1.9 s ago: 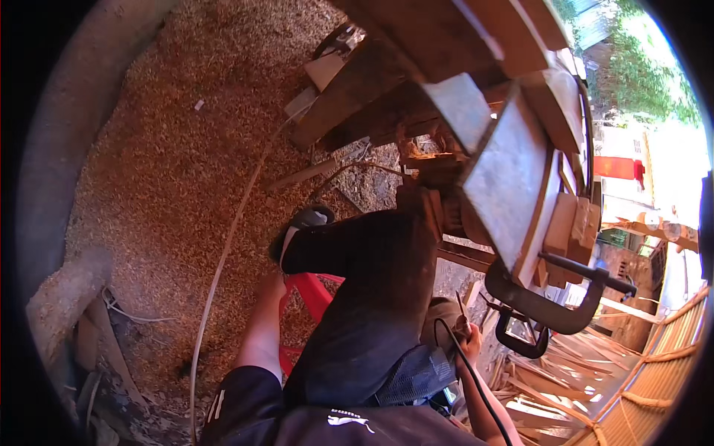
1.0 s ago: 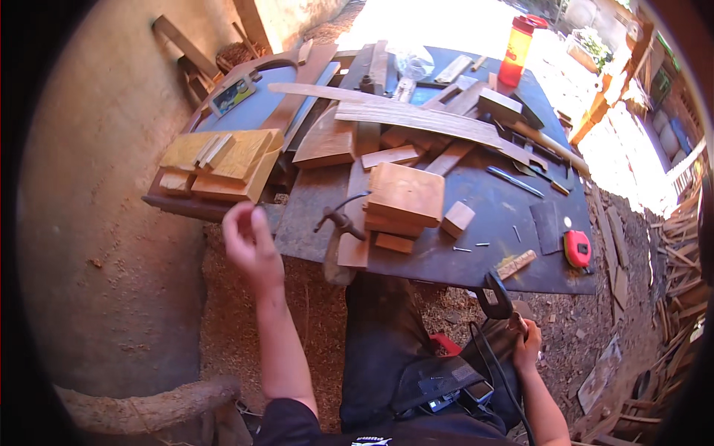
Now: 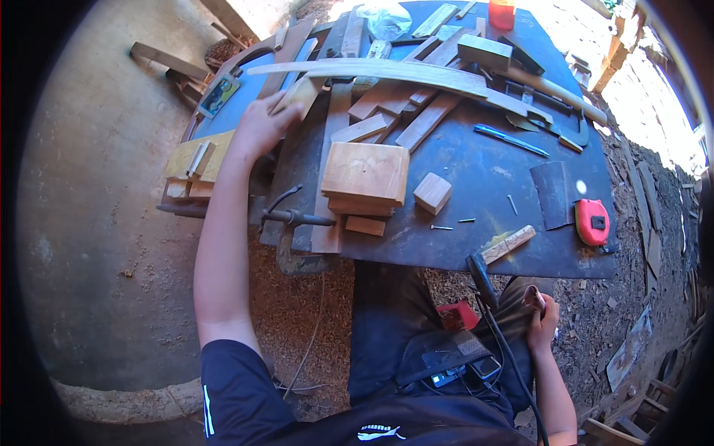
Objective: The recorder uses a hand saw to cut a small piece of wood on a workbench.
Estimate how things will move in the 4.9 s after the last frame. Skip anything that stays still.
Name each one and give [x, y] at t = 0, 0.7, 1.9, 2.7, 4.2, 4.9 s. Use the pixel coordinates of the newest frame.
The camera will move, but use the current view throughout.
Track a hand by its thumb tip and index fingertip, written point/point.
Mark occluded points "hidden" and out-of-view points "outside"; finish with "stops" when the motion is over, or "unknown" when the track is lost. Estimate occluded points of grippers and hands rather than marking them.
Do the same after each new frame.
hacksaw blade: hidden hidden hidden hidden [531, 321] [519, 358]
folded pinkish sandpaper: [533, 298] [528, 298] [525, 302] [529, 301] [522, 326] [520, 354]
curved wooden wedge block: [297, 98] [293, 142] stops
long curved wooden strip: [396, 71] [408, 80] [395, 77] stops
small rectangular wooden block: [484, 52] [484, 52] [480, 59] [441, 40] hidden hidden
left hand: [296, 110]/[286, 99] [392, 99]/[380, 57] [491, 81]/[518, 46] [449, 56]/[459, 38] [557, 240]/[579, 240] [556, 261]/[575, 255]
right hand: [539, 307]/[538, 297] [532, 309]/[533, 298] [528, 312]/[531, 301] [530, 309]/[534, 298] [519, 330]/[520, 330] [514, 357]/[518, 358]

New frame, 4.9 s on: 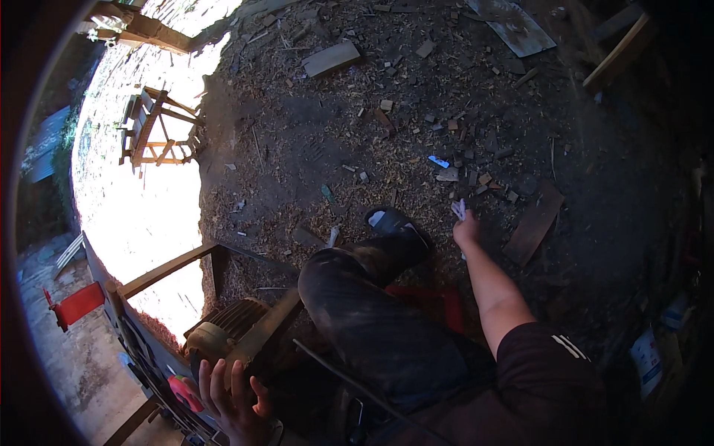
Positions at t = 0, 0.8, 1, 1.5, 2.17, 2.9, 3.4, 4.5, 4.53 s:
hacksaw blade: [462, 212] hidden hidden hidden [407, 189] outside [244, 434] [238, 419] [232, 417]
folded pinkish sandpaper: [457, 210] [417, 214] [437, 204] [424, 222] [408, 199] outside [268, 441] [271, 428] [262, 424]
left hand: [243, 383]/[231, 366] [273, 383]/[259, 363] [273, 378]/[260, 360] [269, 385]/[256, 365] [274, 376]/[254, 360] outside [241, 422]/[237, 418] stops
right hand: [459, 221]/[463, 212] [431, 216]/[426, 206] [443, 213]/[439, 204] [438, 226]/[433, 216] [416, 207]/[416, 204] outside [294, 441]/outside [295, 425]/[252, 433] [286, 420]/[245, 429]

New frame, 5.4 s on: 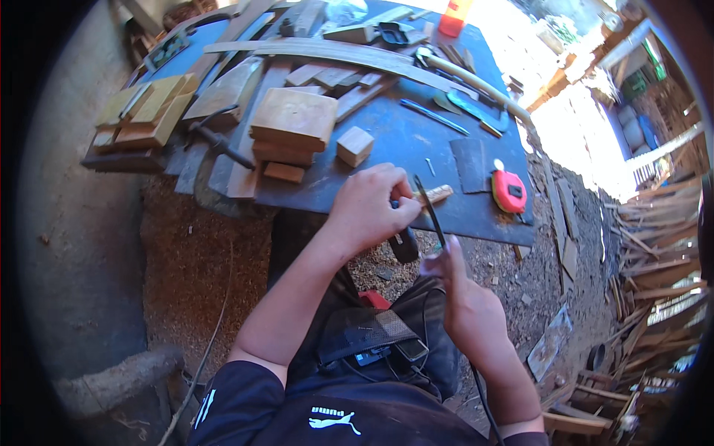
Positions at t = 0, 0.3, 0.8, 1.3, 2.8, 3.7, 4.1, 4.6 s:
hacksaw blade: [432, 214] [436, 228] [440, 227] [424, 202] [445, 232] [422, 189] [418, 183] [454, 229]
folded pinkish sandpaper: [435, 264] [444, 275] [447, 275] [429, 254] [447, 280] [432, 244] [429, 239] [459, 280]
left hand: [411, 203]/[400, 199] [405, 201]/[395, 198] [404, 199]/[397, 197] [405, 197]/[398, 198] [411, 199]/[403, 199] [408, 196]/[398, 200] [403, 189]/[394, 194] [422, 203]/[410, 202]
right hand: [455, 293]/[459, 239] [457, 293]/[461, 250] [453, 282]/[454, 271] [445, 267]/[451, 266] [456, 282]/[460, 281] [443, 262]/[451, 256] [444, 258]/[448, 256] [465, 274]/[468, 271]

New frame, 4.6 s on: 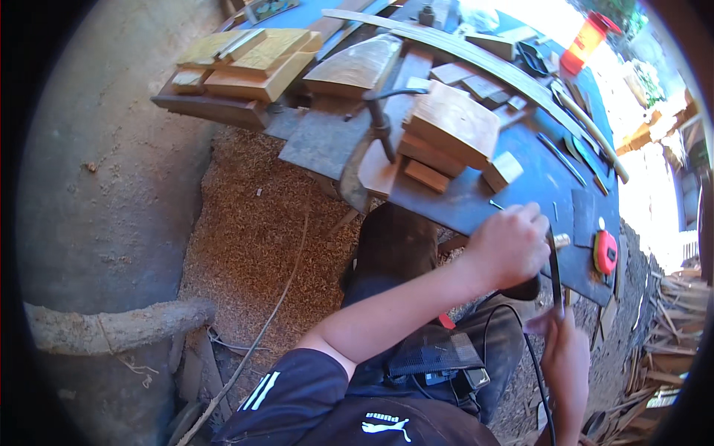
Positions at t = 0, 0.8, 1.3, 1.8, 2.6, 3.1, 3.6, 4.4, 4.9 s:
hacksaw blade: [556, 273] [549, 270] [542, 232] [550, 272] [550, 245] [545, 251] [539, 319] [565, 297] [545, 251]
folded pinkish sandpaper: [546, 322] [538, 320] [538, 287] [538, 324] [541, 301] [531, 302] [532, 359] [551, 345] [540, 300]
left hand: [543, 243]/[532, 238] [540, 239]/[530, 238] [542, 239]/[532, 238] [543, 235]/[533, 232] [547, 240]/[536, 238] [541, 238]/[529, 235] [534, 231]/[526, 232] [507, 265]/[531, 233] [521, 257]/[530, 231]
right hand: [553, 318]/[555, 315] [544, 314]/[551, 314] [540, 300]/[550, 298] [543, 319]/[550, 317] [543, 312]/[551, 307] [543, 303]/[548, 301] [537, 362]/[542, 361] [549, 356]/[565, 332] [538, 330]/[551, 290]

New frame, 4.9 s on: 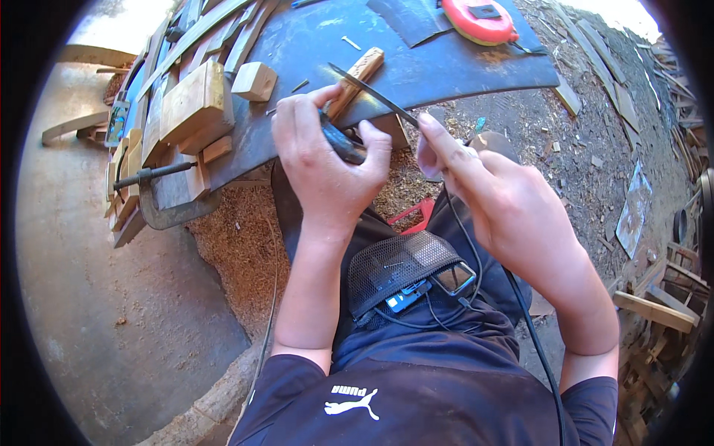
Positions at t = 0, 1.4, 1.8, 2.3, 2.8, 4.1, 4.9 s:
hacksaw blade: [377, 96] [393, 77] [413, 81] [409, 84] [342, 66] [351, 73] [413, 95]
folded pinkish sandpaper: [431, 151] [451, 132] [468, 142] [461, 139] [398, 104] [406, 115] [457, 140]
left hand: [361, 126]/[337, 97] [413, 135]/[366, 104] [409, 130]/[366, 103] [416, 128]/[375, 102] [394, 128]/[358, 109] [389, 132]/[356, 113] [399, 132]/[359, 113]
right hand: [470, 186]/[431, 128] [498, 168]/[449, 111] [505, 172]/[453, 113] [502, 173]/[449, 113] [478, 162]/[424, 96] [474, 160]/[419, 102] [517, 183]/[473, 117]

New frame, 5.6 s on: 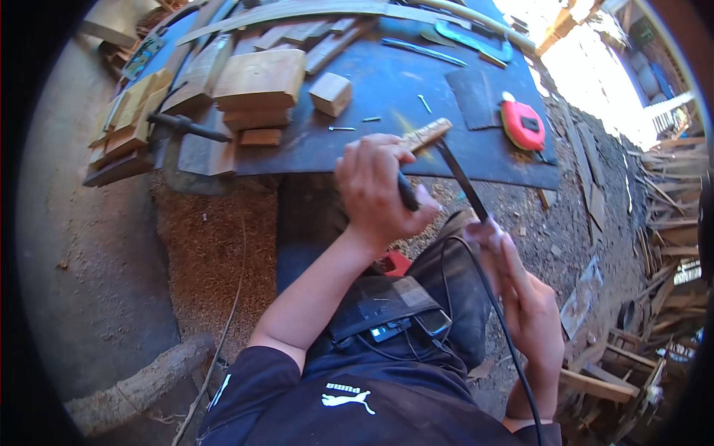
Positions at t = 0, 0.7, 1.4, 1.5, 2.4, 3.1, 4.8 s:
hacksaw blade: [463, 182] [419, 129] [429, 137] [399, 105] [393, 116] [415, 118] [487, 202]
folded pinkish sandpaper: [483, 234] [447, 178] [458, 186] [430, 150] [423, 167] [447, 167] [500, 254]
left hand: [419, 185]/[403, 161] [434, 183]/[407, 160] [435, 185]/[411, 160] [432, 184]/[408, 159] [447, 195]/[409, 157] [451, 193]/[414, 157] [427, 191]/[402, 162]
right hand: [508, 283]/[504, 232] [474, 244]/[461, 173] [472, 234]/[464, 173] [463, 214]/[447, 149] [467, 213]/[439, 153] [476, 217]/[460, 168] [519, 293]/[521, 245]

